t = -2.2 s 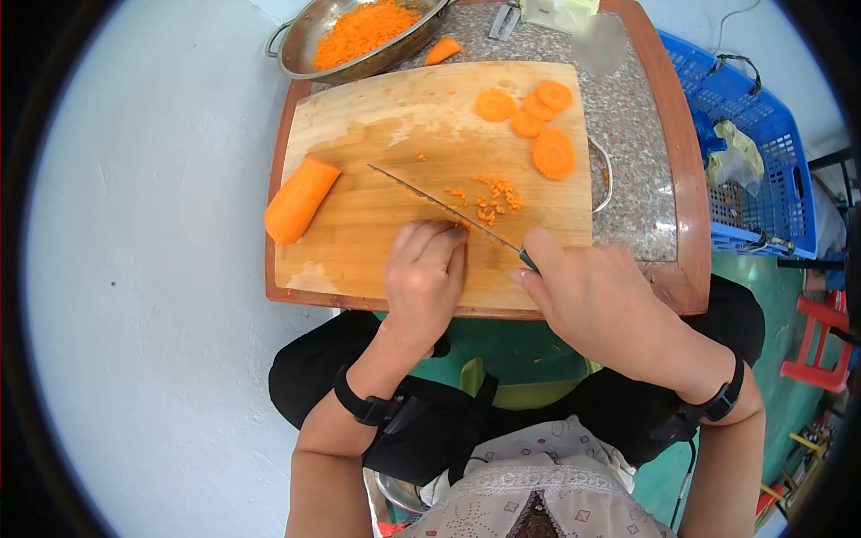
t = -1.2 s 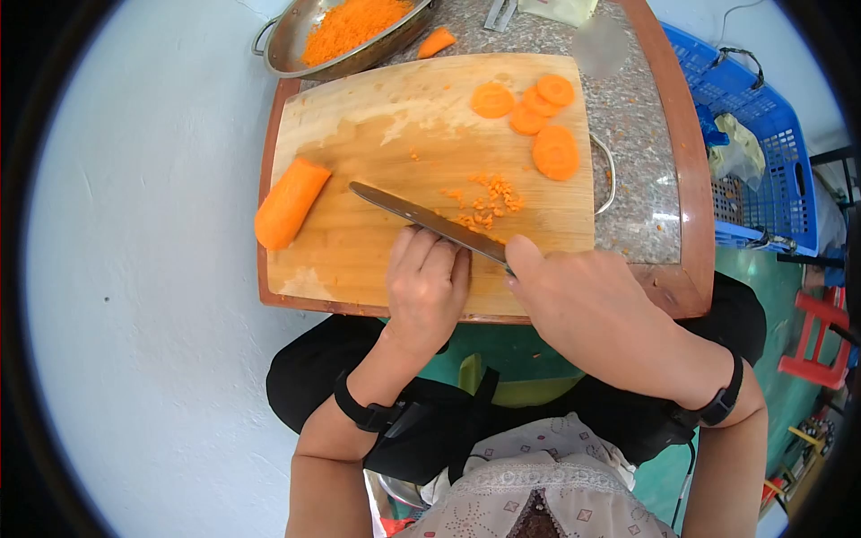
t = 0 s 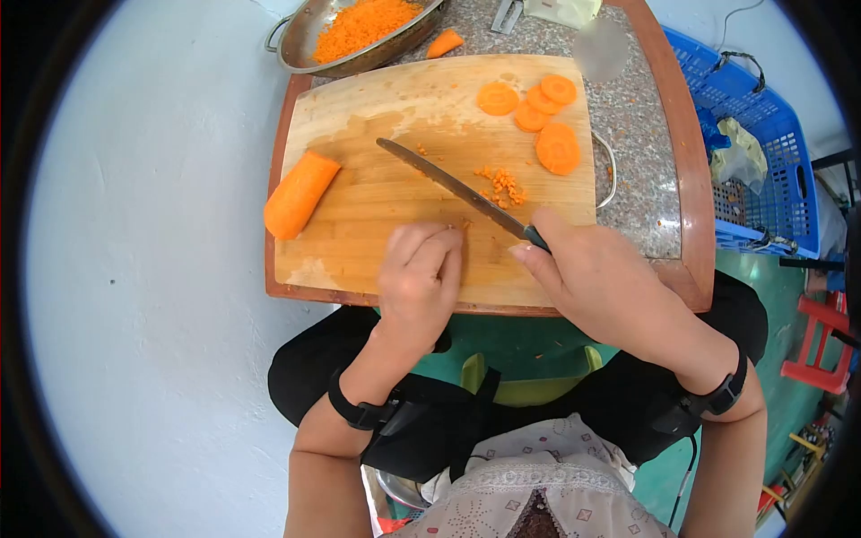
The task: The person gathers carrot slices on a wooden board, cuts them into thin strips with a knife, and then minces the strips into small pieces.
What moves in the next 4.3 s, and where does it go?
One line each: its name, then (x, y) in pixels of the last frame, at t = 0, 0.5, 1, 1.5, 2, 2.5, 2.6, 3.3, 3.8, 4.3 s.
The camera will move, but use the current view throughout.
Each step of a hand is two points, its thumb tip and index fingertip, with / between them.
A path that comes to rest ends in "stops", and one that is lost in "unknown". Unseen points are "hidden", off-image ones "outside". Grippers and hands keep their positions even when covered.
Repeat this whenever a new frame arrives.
black kitchen knife with green handle: (471, 196) (454, 224) (487, 173) (458, 188) (462, 176) (459, 183) (462, 180) (461, 174) (491, 167) (480, 172)
left hand: (452, 243)/(456, 236) (456, 246)/(457, 237) (416, 206)/(423, 183) (394, 193)/(403, 180) (418, 237)/(408, 219) (407, 224)/(395, 211) (410, 225)/(397, 214) (398, 216)/(389, 203) (436, 209)/(437, 188) (406, 201)/(403, 186)
right hand: (521, 255)/(548, 248) (518, 289)/(544, 280) (553, 253)/(555, 213) (525, 262)/(528, 215) (527, 252)/(530, 201) (527, 257)/(530, 206) (526, 254)/(532, 207) (535, 252)/(536, 196) (555, 241)/(557, 191) (545, 247)/(546, 196)

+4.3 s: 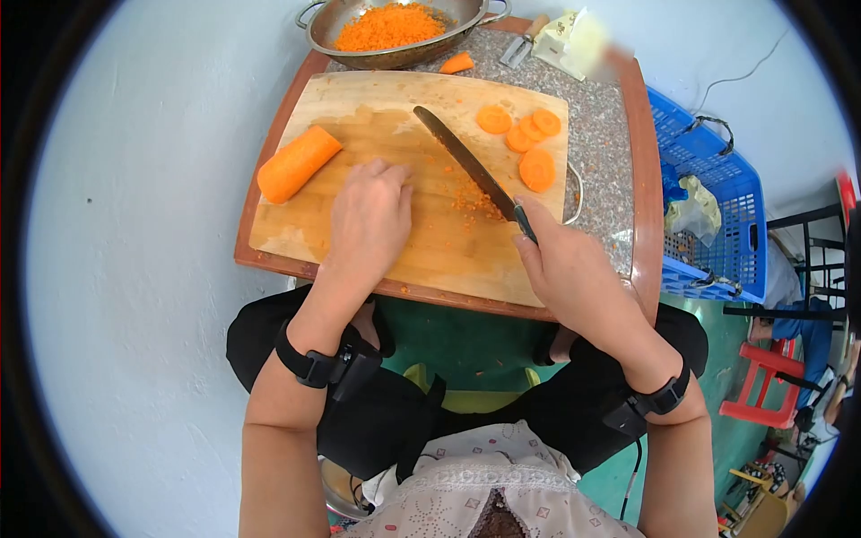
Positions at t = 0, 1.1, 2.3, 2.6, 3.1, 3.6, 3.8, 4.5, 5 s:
black kitchen knife with green handle: (478, 172) (462, 168) (464, 181) (497, 156) (511, 159) (489, 165) (486, 164) (461, 178) (453, 182)
left hand: (403, 188)/(403, 174) (403, 199)/(401, 186) (401, 200)/(401, 190) (394, 193)/(396, 186) (403, 189)/(410, 173) (403, 192)/(401, 177) (397, 186)/(394, 173) (367, 166)/(369, 156) (341, 143)/(350, 117)
right hand: (522, 242)/(528, 202) (509, 238)/(516, 195) (511, 249)/(517, 205) (541, 232)/(547, 188) (547, 226)/(552, 189) (531, 235)/(538, 196) (526, 236)/(534, 199) (509, 246)/(516, 207) (505, 255)/(507, 214)

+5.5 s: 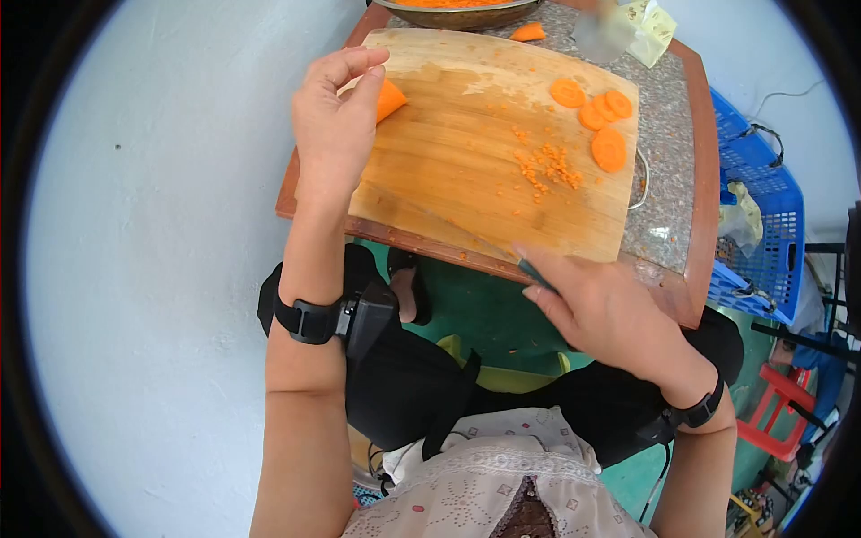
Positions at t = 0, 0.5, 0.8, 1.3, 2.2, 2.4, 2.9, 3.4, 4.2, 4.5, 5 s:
black kitchen knife with green handle: (464, 237) (540, 144) (542, 139) (535, 146) (548, 137) (545, 140) (543, 144) (568, 149) (582, 142) (559, 137) (546, 137)
left hand: (375, 67)/(380, 54) (395, 71)/(400, 61) (415, 90)/(421, 84) (413, 87)/(414, 82) (411, 89)/(411, 86) (411, 89)/(412, 86) (406, 87)/(408, 82) (427, 86)/(426, 79) (463, 96)/(467, 80) (452, 96)/(452, 82) (449, 99)/(446, 88)
right hand: (537, 295)/(530, 248) (585, 218)/(589, 179) (587, 215)/(591, 175) (579, 222)/(586, 181) (589, 214)/(595, 177) (586, 215)/(595, 177) (583, 221)/(591, 180) (603, 228)/(609, 195) (614, 219)/(623, 189) (599, 217)/(605, 179) (586, 218)/(594, 178)

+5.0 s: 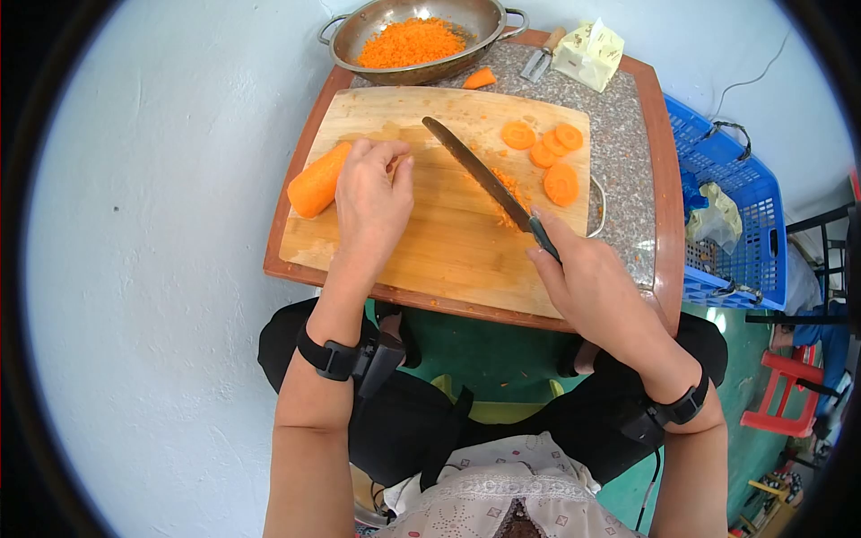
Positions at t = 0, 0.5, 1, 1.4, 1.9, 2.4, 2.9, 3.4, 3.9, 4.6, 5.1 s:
black kitchen knife with green handle: (492, 186) (507, 180) (527, 169) (544, 151) (567, 167) (571, 186) (569, 193) (516, 234) (509, 246) (534, 233) (551, 227)
left hand: (405, 160)/(402, 150) (408, 158)/(407, 153) (412, 161)/(410, 156) (443, 181)/(454, 140) (541, 268)/(525, 174) unknown
right hand: (536, 255)/(542, 216) (549, 248)/(558, 209) (561, 234)/(571, 198) (573, 196)/(571, 214) (611, 200)/(597, 213) (633, 225)/(626, 245) (620, 253)/(606, 252) (596, 301)/(569, 258) (569, 288)/(542, 252) (612, 295)/(589, 255) (631, 293)/(610, 251)

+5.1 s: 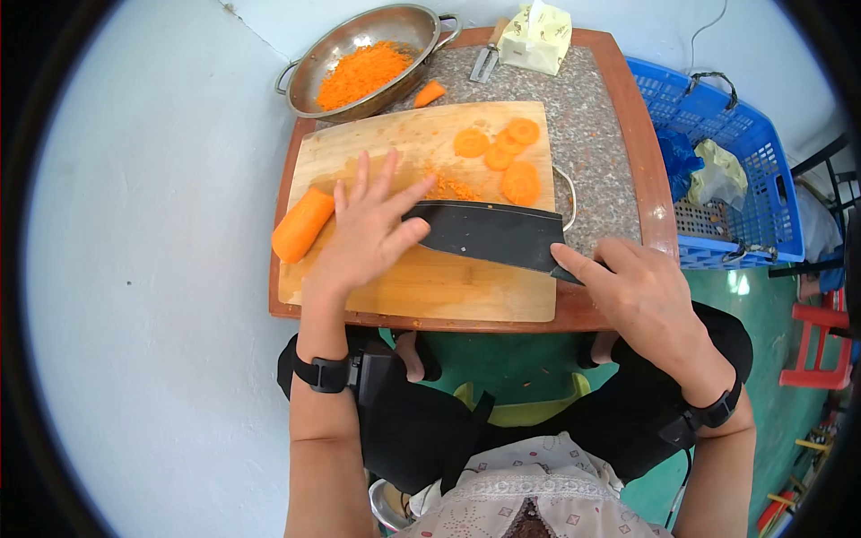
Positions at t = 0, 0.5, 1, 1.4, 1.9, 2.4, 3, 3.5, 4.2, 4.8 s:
black kitchen knife with green handle: (500, 235) (522, 246) (570, 300) (545, 302) (493, 267) (456, 256) (471, 251) (430, 253) (358, 55) (356, 55)
small pile of minced carrot: (452, 188) (452, 188) (452, 188) (457, 223) (422, 220) (396, 207) (428, 199) (380, 207) (284, 66) hidden
left hand: (432, 226)/(427, 180) (393, 193)/(400, 162) (420, 158)/(408, 145) (444, 177)/(439, 158) (421, 171)/(433, 153) (391, 174)/(404, 149) (342, 174)/(349, 158) (344, 163)/(363, 140) (346, 172)/(358, 162) (362, 180)/(377, 170)
right hand: (602, 287)/(568, 248) (610, 299)/(595, 261) (585, 375)/(580, 377) (557, 378)/(556, 379) (499, 335)/(503, 338) (470, 318)/(476, 324) (488, 311)/(488, 314) (448, 308)/(454, 317) (398, 87)/(420, 78) (387, 61)/(400, 68)

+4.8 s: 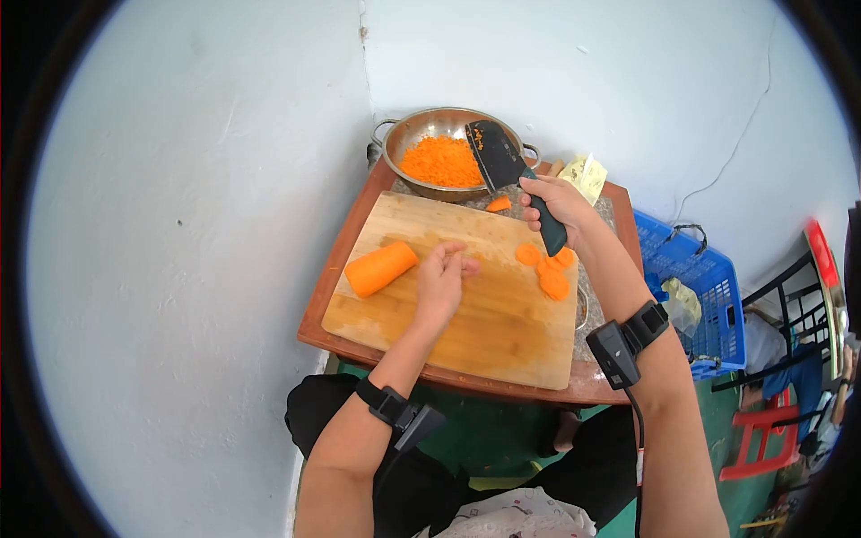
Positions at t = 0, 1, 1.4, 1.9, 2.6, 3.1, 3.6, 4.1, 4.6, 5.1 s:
black kitchen knife with green handle: (500, 161) (584, 168) (625, 215) (648, 227) (597, 257) (519, 315) (514, 326) (502, 315) (508, 328) (507, 321)
round carrot slice: (554, 282) (554, 282) (554, 282) (555, 285) (518, 317) (506, 330) (501, 321) stops
left hand: (457, 252)/(465, 249) (457, 136)/(458, 125) (439, 167)/(455, 146) (549, 272)/(546, 249) (520, 312)/(510, 303) (504, 339)/(510, 328) (493, 348)/(502, 332) stops
right hand: (520, 178)/(525, 187) (615, 197)/(614, 207) (648, 259)/(644, 263) (661, 267)/(653, 272) (614, 298)/(605, 298) (567, 356)/(571, 345) (570, 366)/(567, 351) (555, 358)/(558, 346) (567, 363)/(569, 353) (556, 357)/(565, 349)

